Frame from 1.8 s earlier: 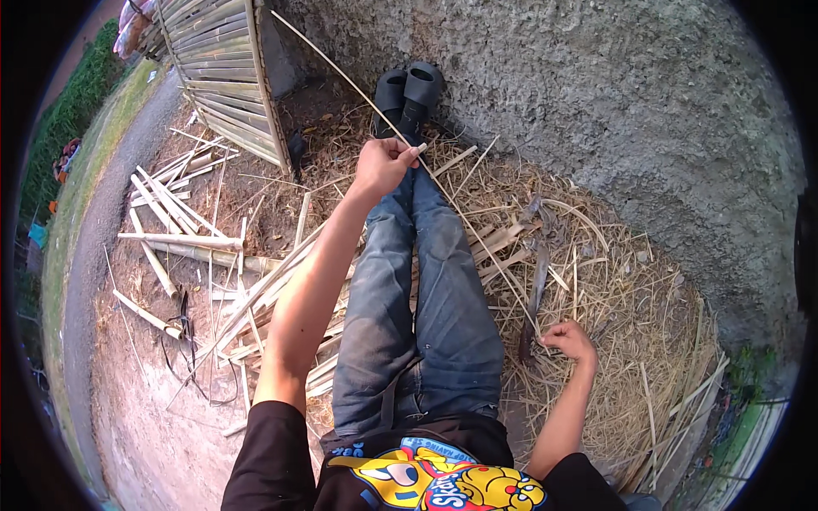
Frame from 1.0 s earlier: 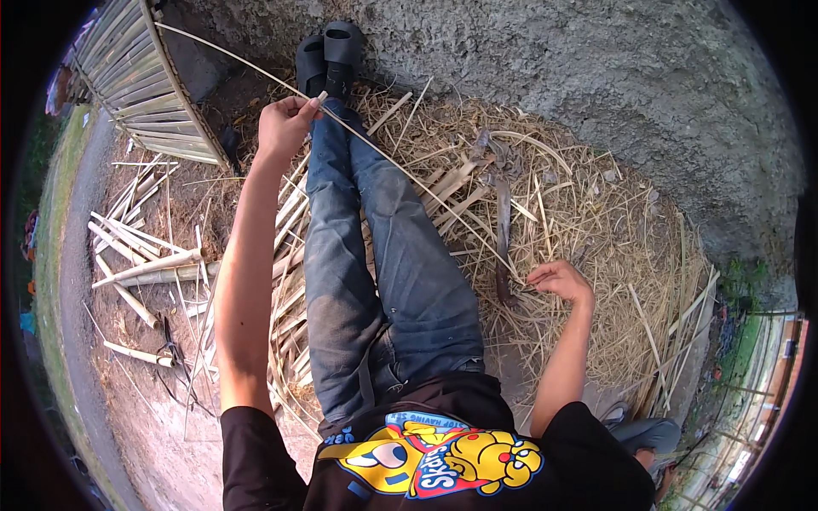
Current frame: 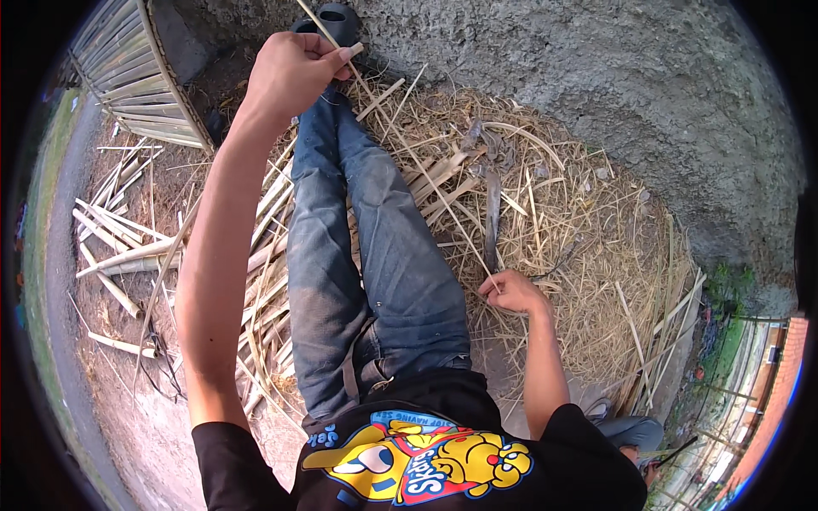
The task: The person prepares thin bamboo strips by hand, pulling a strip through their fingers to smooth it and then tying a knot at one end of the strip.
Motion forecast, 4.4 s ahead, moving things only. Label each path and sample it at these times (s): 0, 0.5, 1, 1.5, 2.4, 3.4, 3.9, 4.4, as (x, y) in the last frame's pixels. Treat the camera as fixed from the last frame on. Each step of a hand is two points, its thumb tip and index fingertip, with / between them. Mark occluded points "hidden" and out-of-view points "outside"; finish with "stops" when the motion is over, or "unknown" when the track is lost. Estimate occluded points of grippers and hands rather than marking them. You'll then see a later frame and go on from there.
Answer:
long thin bamboo strip with crosspiece: (358, 77) (310, 154) (319, 189) (327, 191) (330, 187) stops
left hand: (350, 50)/(334, 68) (302, 129)/(294, 144) (300, 151)/(296, 161) (309, 151)/(301, 161) (312, 151)/(306, 161) stops
right hand: (494, 296)/(484, 287) (484, 326)/(474, 295) (496, 382)/(423, 334) (481, 391)/(388, 360) (473, 384)/(379, 360) (411, 293)/(365, 283) stops

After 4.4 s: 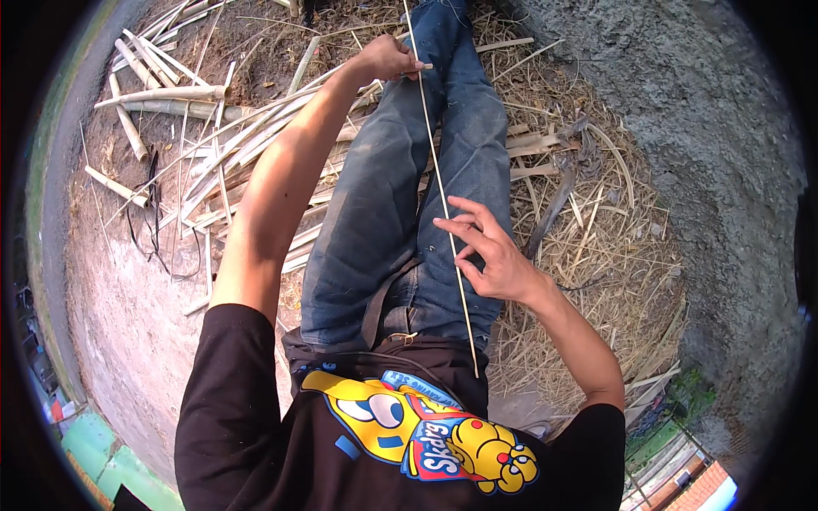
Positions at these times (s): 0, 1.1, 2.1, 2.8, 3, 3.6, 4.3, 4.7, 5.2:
long thin bamboo strip with crosspiece: (423, 95) (403, 110) (399, 127) (404, 131) (401, 128) (416, 78) (442, 78) stops
thin bamboo strip with string: hidden hidden hidden hidden hidden hidden (467, 136) (463, 141) (450, 228)
machete: (553, 208) (558, 217) (552, 219) (555, 206) (565, 200) (575, 231) stops
left hand: (425, 63)/(412, 69) (401, 70)/(390, 76) (399, 92)/(388, 99) (402, 97)/(392, 104) (399, 95)/(390, 102) (411, 48)/(403, 56) (442, 52)/(429, 60) (438, 54)/(429, 62) (440, 59)/(429, 68)
right hand: (468, 254)/(439, 217) (551, 220)/(562, 216) (526, 257)/(546, 247) (529, 230)/(527, 229) (553, 222)/(552, 217) unknown

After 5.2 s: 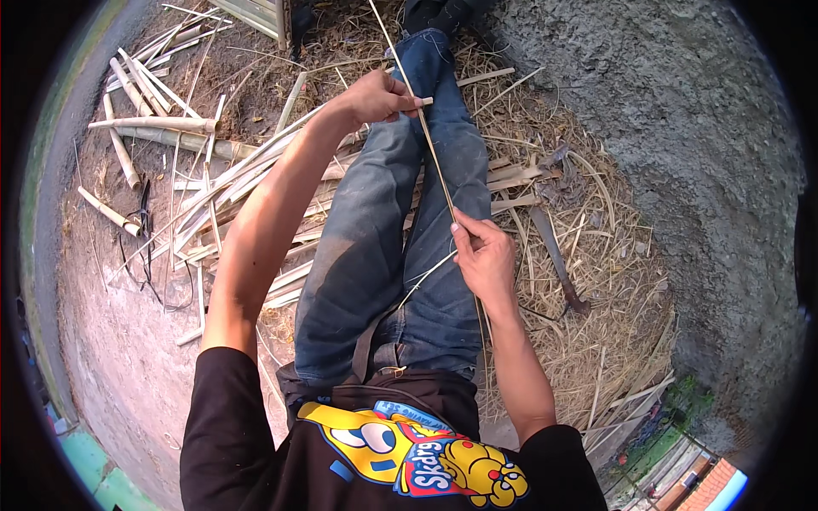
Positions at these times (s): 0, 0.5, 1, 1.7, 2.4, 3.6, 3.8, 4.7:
long thin bamboo strip with crosspiece: (424, 125) (413, 117) (408, 113) (409, 113) (412, 110) (283, 23) (256, 10) (367, 298)
thin bamboo strip with string: (435, 267) (465, 234) (461, 220) (460, 217) (458, 216) (643, 124) (661, 123) (474, 298)
left hand: (422, 101)/(412, 109) (409, 89)/(395, 98) (401, 81)/(388, 93) (399, 83)/(388, 91) (406, 86)/(396, 93) unknown
right hand: (456, 225)/(457, 207) (497, 288)/(502, 266) (505, 337)/(520, 311) (516, 344)/(518, 328) (516, 341)/(511, 338) (595, 282)/(593, 276) (607, 302)/(606, 297) (660, 286)/(660, 281)

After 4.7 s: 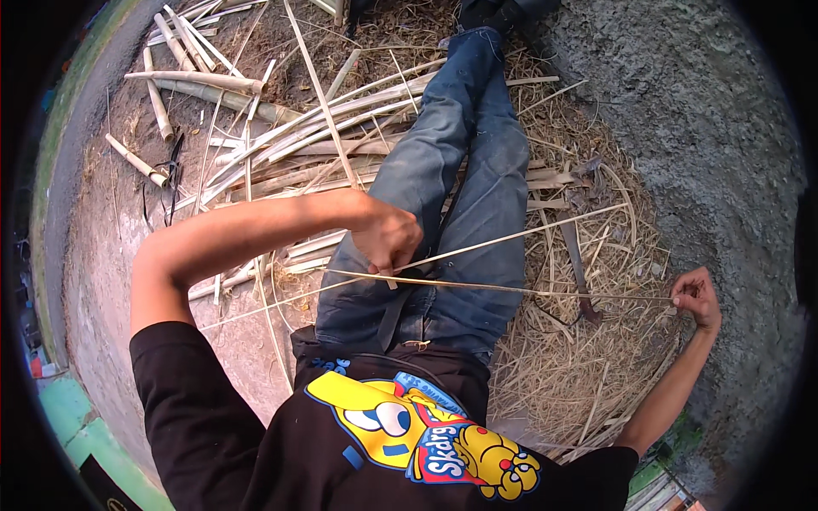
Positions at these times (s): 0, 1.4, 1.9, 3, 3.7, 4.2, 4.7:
long thin bamboo strip with crosspiece: (401, 268) (371, 280) (421, 180) (510, 204) (461, 216) (408, 275) (396, 294)
thin bamboo strip with string: (498, 287) (512, 247) hidden (638, 81) (659, 154) (512, 246) (521, 301)
left hand: (382, 278)/(380, 272) (349, 289)/(340, 286) (402, 193)/(396, 193) (501, 208)/(492, 208) (449, 219)/(439, 218) (393, 281)/(383, 279) (382, 300)/(372, 298)
right hand: (675, 299)/(675, 295) (680, 227)/(678, 225) (719, 281)/(717, 280) (584, 148)/(575, 154) (659, 245)/(654, 239) (665, 277)/(667, 274) (678, 272)/(683, 266)

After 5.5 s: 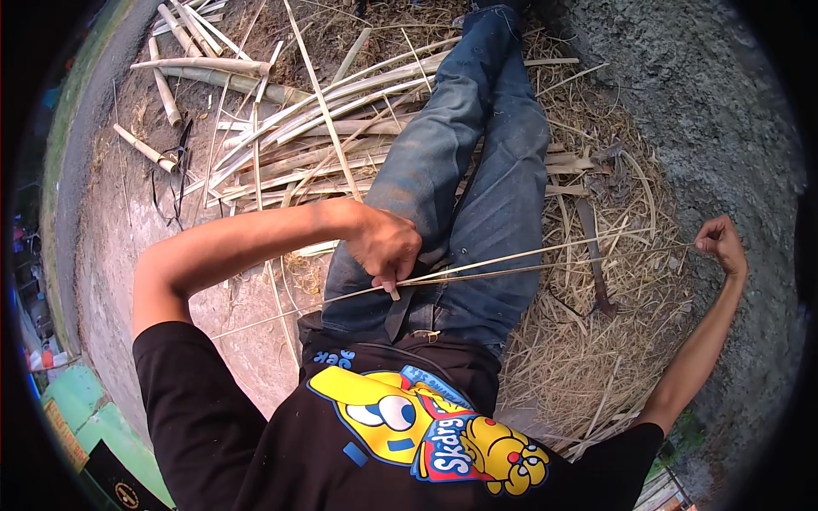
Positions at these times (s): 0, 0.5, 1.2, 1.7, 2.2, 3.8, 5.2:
long thin bamboo strip with crosspiece: (406, 281) (405, 280) (406, 278) (413, 278) (418, 269) hidden (426, 105)
thin bamboo strip with string: (530, 268) (529, 269) (531, 239) (534, 237) (539, 235) outside (501, 194)
right hand: (696, 244)/(699, 238) (699, 245)/(702, 237) (666, 205)/(666, 200) (651, 211)/(648, 202) (666, 212)/(664, 206) (655, 194)/(652, 185) (577, 292)/(574, 291)

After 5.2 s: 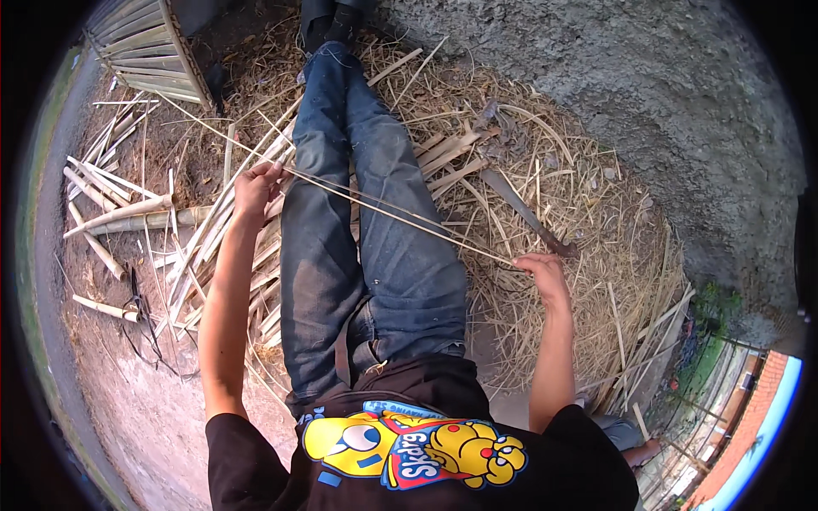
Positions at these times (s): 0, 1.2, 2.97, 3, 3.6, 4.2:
thin bamboo strip with string: (403, 211) (420, 167) (466, 95) (466, 95) (454, 108) (398, 208)
left hand: (281, 157)/(286, 167) (282, 155)/(286, 165) (291, 158)/(297, 166) (291, 158)/(297, 166) (294, 157)/(298, 167) (296, 166)/(300, 177)
right hand: (518, 259)/(515, 259) (519, 255)/(515, 255) (507, 268)/(509, 272) (507, 268)/(510, 272) (516, 264)/(516, 263) (520, 277)/(520, 285)

